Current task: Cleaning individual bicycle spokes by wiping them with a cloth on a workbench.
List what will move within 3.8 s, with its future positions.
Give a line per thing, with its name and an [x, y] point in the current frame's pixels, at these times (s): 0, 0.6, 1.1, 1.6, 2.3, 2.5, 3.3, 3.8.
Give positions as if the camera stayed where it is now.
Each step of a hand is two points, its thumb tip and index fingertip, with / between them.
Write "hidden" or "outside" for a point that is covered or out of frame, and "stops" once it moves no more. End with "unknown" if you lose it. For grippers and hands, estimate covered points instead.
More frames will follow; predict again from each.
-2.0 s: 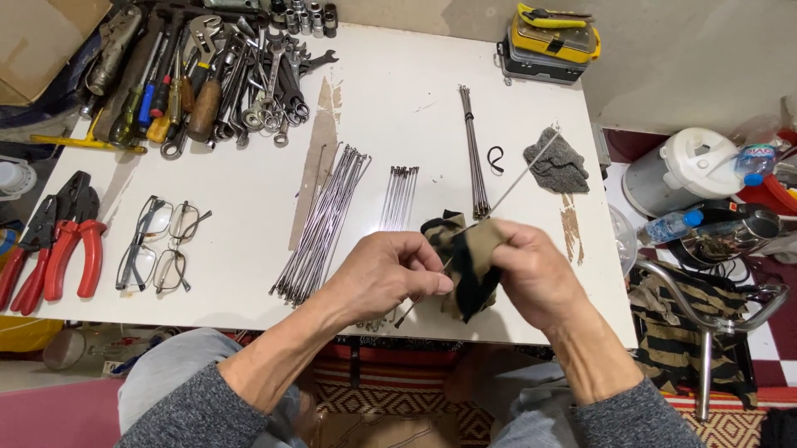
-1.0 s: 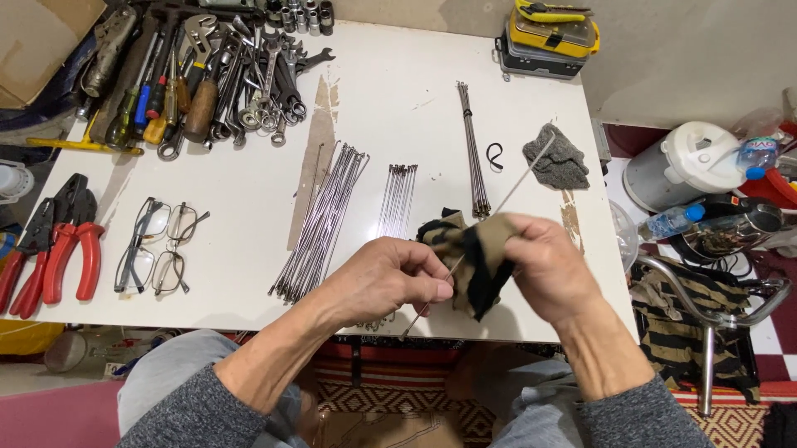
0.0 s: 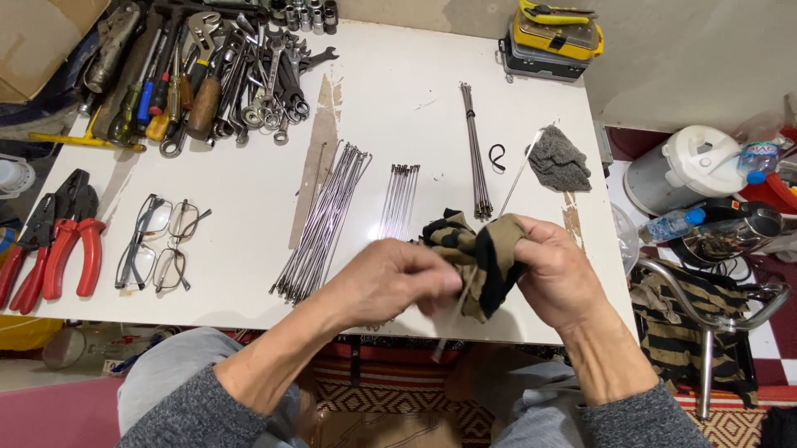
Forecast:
tan and black striped cloth: [479, 259] [473, 290] [472, 255] [514, 236] [488, 253] [498, 240] stops
thin metal bicycle spoke: [487, 245] [510, 324] [494, 215] [489, 244] [476, 241] [471, 266] [469, 278] [469, 281]
left hand: [453, 282]/[461, 286] [456, 267]/[460, 246] [441, 258]/[457, 247] [446, 262]/[455, 276] [448, 275]/[453, 271] [450, 286]/[460, 290] [452, 305]/[459, 304] [455, 316]/[450, 307]
right hand: [497, 254]/[489, 249] [491, 306]/[487, 299] [494, 262]/[492, 236] [571, 200]/[569, 191] [514, 237]/[512, 219] [540, 215]/[546, 204] [551, 219]/[558, 206] [546, 212]/[551, 194]

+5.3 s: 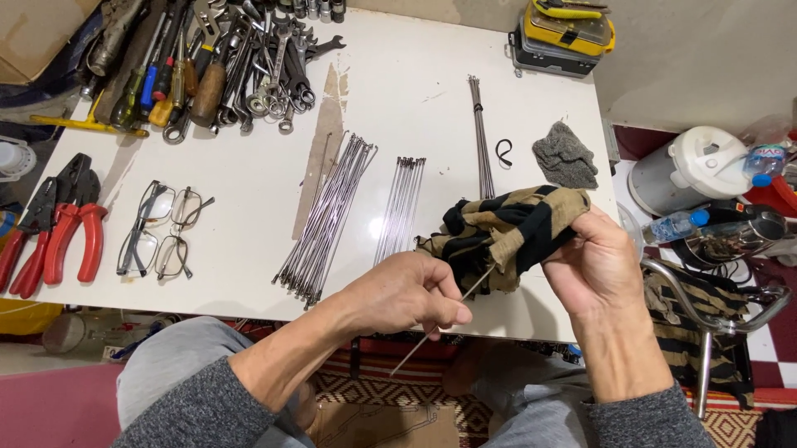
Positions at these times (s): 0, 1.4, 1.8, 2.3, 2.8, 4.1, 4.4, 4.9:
thin metal bicycle spoke: hidden hidden hidden hidden [313, 210] [485, 239] [480, 230] [489, 248]
left hand: [467, 318]/[462, 313] [390, 257]/[376, 263] [384, 248]/[359, 254] [325, 238]/[292, 238] [296, 233]/[293, 241] [443, 275]/[445, 267] [454, 264]/[453, 255] [451, 278]/[459, 281]
right hand: [552, 212]/[553, 196] [546, 230]/[542, 194] [542, 224]/[536, 196] [540, 221]/[535, 193] [541, 222]/[539, 192] [570, 196]/[568, 180] [519, 214]/[513, 197] [567, 201]/[568, 180]

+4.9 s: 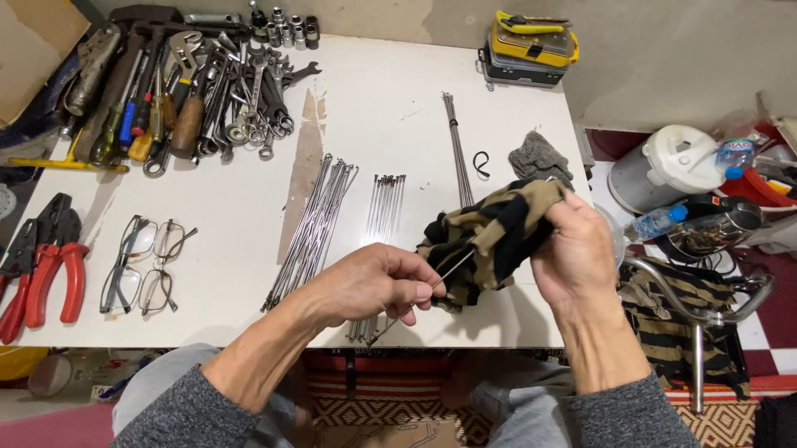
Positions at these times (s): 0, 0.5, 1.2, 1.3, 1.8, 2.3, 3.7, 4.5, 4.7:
tan and black striped cloth: [489, 239] [461, 261] [487, 244] [481, 248] [472, 260] [504, 267] [460, 232] [498, 205] [496, 208]
thin metal bicycle spoke: [464, 260] [451, 247] [461, 263] [460, 259] [465, 245] [519, 227] [467, 204] [499, 235] [499, 237]
left hand: [429, 293]/[438, 295] [430, 283]/[430, 275] [429, 293]/[439, 294] [428, 290]/[441, 293] [444, 284]/[449, 271] [484, 271]/[491, 264] [441, 245]/[452, 243] [469, 261]/[477, 257] [467, 264]/[480, 264]
right hand: [535, 209]/[534, 189] [475, 237]/[469, 224] [528, 211]/[531, 198] [509, 220]/[509, 206] [491, 247]/[479, 221] [524, 256]/[513, 232] [475, 215]/[470, 188] [560, 171]/[551, 163] [552, 175]/[542, 162]

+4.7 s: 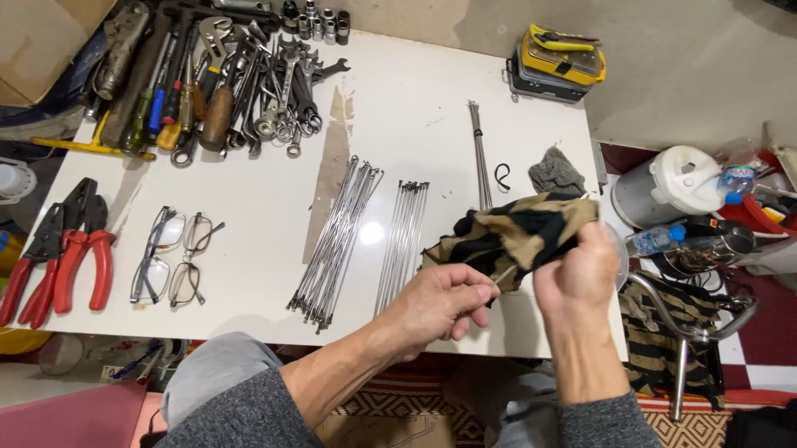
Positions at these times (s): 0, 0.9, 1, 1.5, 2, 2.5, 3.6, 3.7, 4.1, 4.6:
tan and black striped cloth: [514, 236] [510, 249] [492, 257] [518, 243] [477, 262] [501, 246] [502, 250] [489, 256] stops
thin metal bicycle spoke: [517, 265] [492, 267] [491, 249] [501, 264] [470, 244] [481, 272] [486, 262] [483, 250] stops
left hand: [485, 289]/[496, 288] [472, 283]/[477, 283] [468, 272]/[469, 271] [470, 282]/[476, 287] [452, 262]/[462, 268] [470, 305]/[465, 294] [463, 298]/[463, 287] [460, 290]/[458, 281] [464, 289]/[460, 283] [458, 284]/[466, 293]
right hand: [570, 210]/[562, 197] [542, 225]/[536, 214] [502, 235]/[497, 239] [568, 226]/[563, 223] [477, 246]/[471, 247] [539, 221]/[536, 218] [537, 225]/[534, 215] [507, 231]/[501, 226] [507, 238]/[503, 232] [497, 234]/[498, 238]

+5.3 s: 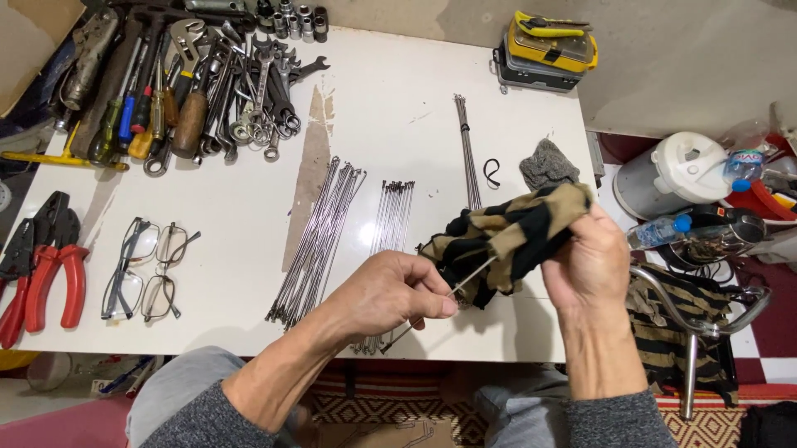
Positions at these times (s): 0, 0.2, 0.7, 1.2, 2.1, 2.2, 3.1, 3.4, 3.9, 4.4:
tan and black striped cloth: [504, 241] [477, 256] [497, 243] [475, 260] [473, 263] [483, 253] [471, 267] [468, 263] [447, 248] [466, 263]
thin metal bicycle spoke: [479, 269] [471, 251] [483, 264] [473, 247] [467, 255] [469, 260] [503, 209] [451, 243] [448, 284] [464, 234]
left hand: [455, 308]/[452, 297] [452, 298]/[441, 286] [455, 303]/[459, 305] [448, 285]/[455, 282] [451, 297]/[443, 283] [453, 301]/[447, 288] [445, 264]/[452, 264] [436, 225]/[449, 271] [461, 287]/[464, 301] [454, 268]/[465, 270]
right hand: [554, 209]/[555, 199] [493, 232]/[489, 220] [535, 217]/[539, 196] [484, 243]/[477, 217] [486, 250]/[481, 221] [507, 232]/[503, 209] [481, 258]/[472, 233] [474, 241]/[467, 225] [442, 289]/[435, 241] [469, 265]/[460, 238]

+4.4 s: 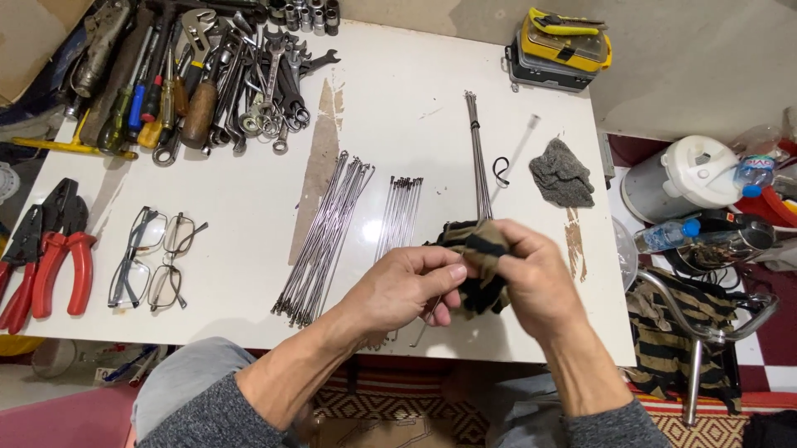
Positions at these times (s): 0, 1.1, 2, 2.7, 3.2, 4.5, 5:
tan and black striped cloth: [476, 263] [507, 248] [505, 250] [468, 275] [517, 245] [506, 248] [500, 239]
thin metal bicycle spoke: [474, 233] [501, 243] [503, 244] [493, 233] [502, 257] [483, 284] [476, 273]
left hand: [463, 266]/[474, 269] [465, 274]/[469, 269] [459, 267]/[473, 272] [456, 268]/[457, 262] [455, 279]/[468, 288] [468, 312]/[469, 312] [464, 303]/[467, 301]
right hand: [479, 265]/[470, 237] [539, 222]/[546, 208] [537, 231]/[539, 206] [475, 267]/[472, 250] [561, 218]/[571, 200] [550, 216]/[556, 201] [551, 226]/[542, 188]

